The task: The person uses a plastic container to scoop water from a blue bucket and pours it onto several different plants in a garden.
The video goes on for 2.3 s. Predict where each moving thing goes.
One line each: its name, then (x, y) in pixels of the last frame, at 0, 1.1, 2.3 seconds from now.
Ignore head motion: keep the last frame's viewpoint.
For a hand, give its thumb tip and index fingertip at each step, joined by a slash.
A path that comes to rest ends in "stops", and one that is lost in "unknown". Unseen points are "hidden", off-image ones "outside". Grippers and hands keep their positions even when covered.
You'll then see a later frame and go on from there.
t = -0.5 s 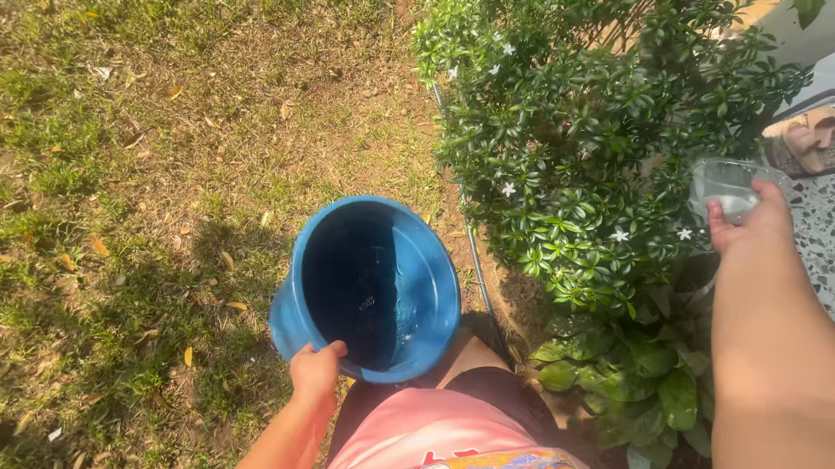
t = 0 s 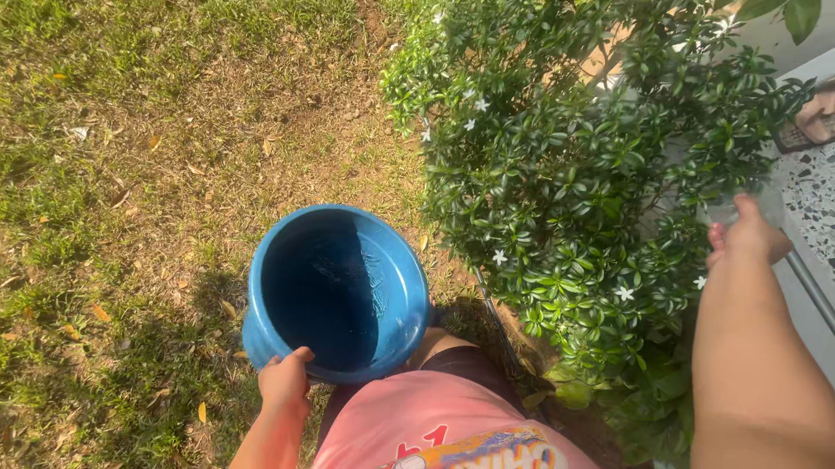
blue plastic bucket: (337, 294) (292, 161) outside
clear plastic container: (741, 208) (512, 28) outside
left hand: (309, 352)/(300, 353) (270, 206)/(269, 205) outside
right hand: (739, 196)/(758, 225) (491, 91)/(545, 42) outside

